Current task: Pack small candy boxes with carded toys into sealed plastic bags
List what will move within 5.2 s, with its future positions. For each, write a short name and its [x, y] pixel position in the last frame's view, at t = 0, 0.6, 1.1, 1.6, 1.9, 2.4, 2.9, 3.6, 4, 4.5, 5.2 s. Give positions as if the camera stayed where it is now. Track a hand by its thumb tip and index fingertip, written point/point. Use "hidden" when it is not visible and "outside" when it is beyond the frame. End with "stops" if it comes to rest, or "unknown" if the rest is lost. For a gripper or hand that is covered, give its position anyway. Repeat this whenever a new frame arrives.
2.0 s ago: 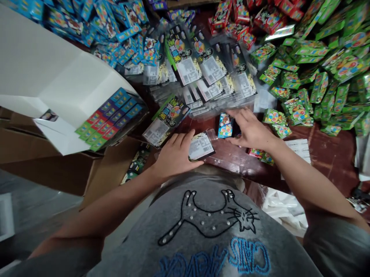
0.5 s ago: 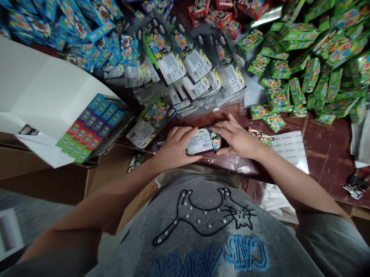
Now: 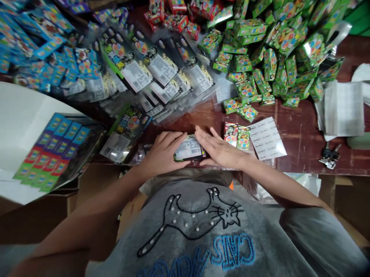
clear plastic bag with printed card: [183, 148] [184, 148] [182, 149] [184, 146] [187, 147] [190, 144] [192, 140] [205, 146] [205, 145] [210, 146] [218, 148]
red candy box: [231, 134] [213, 146] [210, 146] [210, 139] [209, 147] hidden hidden hidden hidden hidden hidden
green candy box: [243, 137] [224, 147] [221, 146] [220, 140] [217, 147] [215, 141] [218, 136] hidden hidden hidden hidden
left hand: [187, 159]/[189, 134] [189, 161]/[190, 135] [187, 161]/[190, 135] [189, 159]/[189, 133] [193, 160]/[195, 134] [195, 157]/[197, 131] [198, 153]/[199, 124] [204, 138]/[202, 118] [201, 123]/[201, 118] [211, 121]/[211, 120] [224, 129]/[220, 128]
right hand: [201, 162]/[198, 129] [213, 160]/[206, 138] [210, 159]/[203, 139] [209, 153]/[205, 132] [211, 161]/[203, 134] [217, 157]/[207, 131] [222, 152]/[214, 120] [219, 127]/[216, 124] [223, 135]/[227, 119] [227, 133]/[226, 125] [245, 137]/[239, 135]

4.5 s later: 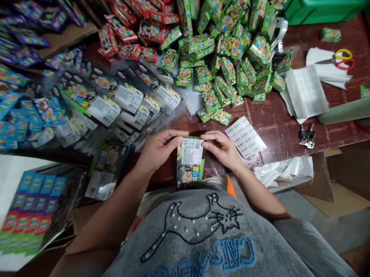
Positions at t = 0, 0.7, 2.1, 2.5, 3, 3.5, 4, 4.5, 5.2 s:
clear plastic bag with printed card: [190, 162] [197, 161] [198, 164] [176, 144] [162, 178] [161, 189] [155, 193] [152, 198] [136, 202]
left hand: [184, 138]/[186, 135] [199, 141]/[196, 141] [209, 148]/[208, 141] [157, 136]/[142, 132] [166, 176]/[152, 160] [152, 167]/[149, 163] [150, 166]/[151, 166] [149, 177]/[149, 175] [138, 175]/[141, 175]
right hand: [202, 145]/[201, 137] [218, 145]/[214, 144] [213, 145]/[217, 114] [209, 145]/[223, 108] [180, 163]/[188, 130] [174, 164]/[181, 128] [161, 162]/[174, 128] [155, 173]/[146, 143] [145, 174]/[142, 167]

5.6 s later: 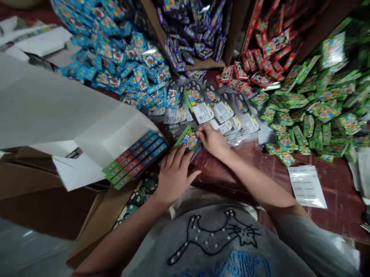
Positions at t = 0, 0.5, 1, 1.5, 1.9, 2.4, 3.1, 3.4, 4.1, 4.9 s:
clear plastic bag with printed card: [185, 143] [181, 150] stops
clear plastic bag with printed card: [198, 102] [205, 119] [239, 173] [234, 168] [232, 167] [227, 158] stops
blue candy box: hidden hidden hidden hidden hidden hidden [233, 128] [258, 170] [260, 169] [261, 166]
purple candy box: hidden hidden hidden hidden hidden hidden [261, 136] [269, 174] stops
green candy box: [286, 158] [286, 158] [286, 158] [286, 158] [286, 158] [286, 158] [286, 158] [286, 158] [299, 166] [274, 180]
left hand: [196, 168]/[193, 152] [198, 144]/[196, 137] [244, 171]/[245, 166] [239, 171]/[235, 166] [228, 159]/[220, 143] [174, 94]/[178, 92] [225, 136]/[236, 113] [250, 177]/[261, 162] [250, 177]/[261, 160] [268, 166]/[272, 149]
right hand: [198, 132]/[199, 131] [216, 147]/[214, 144] [252, 162]/[253, 154] [261, 167]/[254, 160] [238, 156]/[236, 159] [202, 70]/[205, 63] [264, 121]/[254, 126] [289, 171]/[284, 165] [314, 164]/[304, 152] [268, 189]/[272, 165]

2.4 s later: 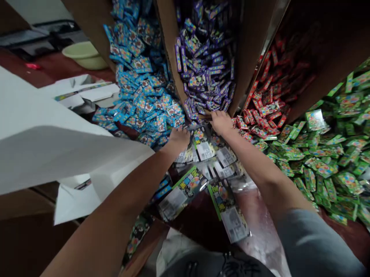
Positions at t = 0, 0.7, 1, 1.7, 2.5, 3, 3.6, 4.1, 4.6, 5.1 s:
clear plastic bag with printed card: [228, 210] [228, 210] [228, 210] [228, 210] [228, 210] [228, 210] [228, 210] [232, 219] [228, 219] [228, 219]
blue candy box: hidden [236, 178] [265, 227] [266, 225] stops
purple candy box: hidden [264, 189] [277, 234] stops
green candy box: [295, 213] [295, 213] [295, 213] [312, 229] [285, 242] [289, 246] [322, 267] [294, 247] [319, 265] [319, 265]
green candy box: hidden hidden hidden hidden [275, 155] [265, 146] [301, 249] [308, 239] [313, 231] [318, 224]
left hand: [186, 137]/[190, 135] [229, 184]/[239, 163] [255, 234]/[267, 215] [256, 234]/[266, 211] [275, 223]/[277, 201] [262, 151]/[257, 137] [292, 263]/[297, 231] [223, 220]/[246, 217] [251, 186]/[258, 167] [278, 180]/[286, 157]
right hand: [212, 122]/[214, 116] [265, 174]/[257, 176] [299, 233]/[293, 223] [325, 229]/[312, 211] [278, 254]/[280, 221] [287, 241]/[298, 242] outside/[325, 247] [276, 251]/[296, 221] unknown

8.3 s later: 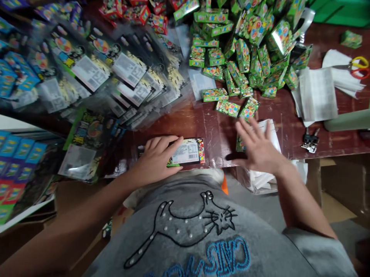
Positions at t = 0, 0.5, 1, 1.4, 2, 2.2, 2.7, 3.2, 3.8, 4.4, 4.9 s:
clear plastic bag with printed card: [179, 152] [178, 149] [178, 146] [175, 137] [183, 147] [180, 151] [178, 152] [179, 156] [199, 158] [212, 163] [193, 160]
green candy box: [242, 142] [201, 144] [200, 140] [191, 122] hidden hidden hidden hidden hidden hidden hidden
white sticker label sheet: [267, 137] [267, 137] [267, 137] [267, 137] [267, 137] [267, 137] [267, 137] [267, 137] [262, 140] [254, 140] [251, 143]
left hand: [179, 165]/[185, 139] [180, 163]/[181, 136] [178, 156]/[178, 130] [181, 151]/[172, 122] [180, 136]/[177, 117] [173, 135]/[172, 124] [170, 125]/[172, 121] [172, 130]/[173, 131] [218, 135]/[215, 133] [239, 148]/[240, 150] [203, 147]/[205, 139]
right hand: [227, 164]/[231, 125] [201, 158]/[192, 134] [201, 140]/[195, 119] [193, 135]/[191, 111] [195, 124]/[191, 124] [191, 131]/[188, 124] [191, 131]/[186, 121] [185, 129]/[185, 132] [272, 120]/[271, 122] [261, 127]/[261, 130] [213, 141]/[214, 120]

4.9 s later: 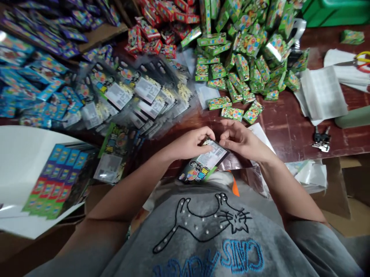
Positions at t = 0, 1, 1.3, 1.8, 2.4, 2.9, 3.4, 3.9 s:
clear plastic bag with printed card: [203, 162] [181, 141] [188, 159] [190, 165] [193, 164] [196, 167] [184, 169] [101, 145]
left hand: [211, 150]/[213, 142] [163, 157]/[152, 139] [177, 154]/[169, 138] [180, 147]/[180, 144] [187, 143]/[188, 145] [193, 149]/[195, 149] [173, 151]/[177, 147] [120, 165]/[122, 152]
right hand: [220, 143]/[219, 125] [196, 136]/[221, 106] [189, 146]/[214, 113] [198, 147]/[208, 116] [196, 141]/[211, 108] [203, 150]/[207, 147] [187, 146]/[186, 143] [120, 112]/[128, 102]

